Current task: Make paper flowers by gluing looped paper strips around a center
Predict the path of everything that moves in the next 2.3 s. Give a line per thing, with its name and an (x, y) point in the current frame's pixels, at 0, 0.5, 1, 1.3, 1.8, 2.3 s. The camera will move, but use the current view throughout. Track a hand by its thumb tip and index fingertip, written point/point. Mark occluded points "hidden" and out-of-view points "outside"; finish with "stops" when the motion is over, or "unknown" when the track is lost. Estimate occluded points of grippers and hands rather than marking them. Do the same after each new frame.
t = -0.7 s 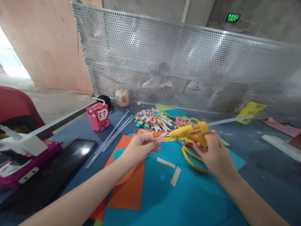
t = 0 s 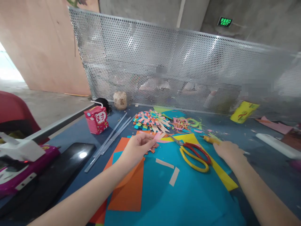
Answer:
yellow hot glue gun: (209, 141) (223, 147) stops
pink paper strip: (159, 137) (158, 141) (160, 143) (162, 141) (165, 142) (176, 139)
left hand: (157, 139)/(156, 142) (160, 146)/(152, 139) (159, 143)/(152, 138) (157, 147)/(160, 138) (162, 150)/(165, 140) (151, 145)/(141, 143)

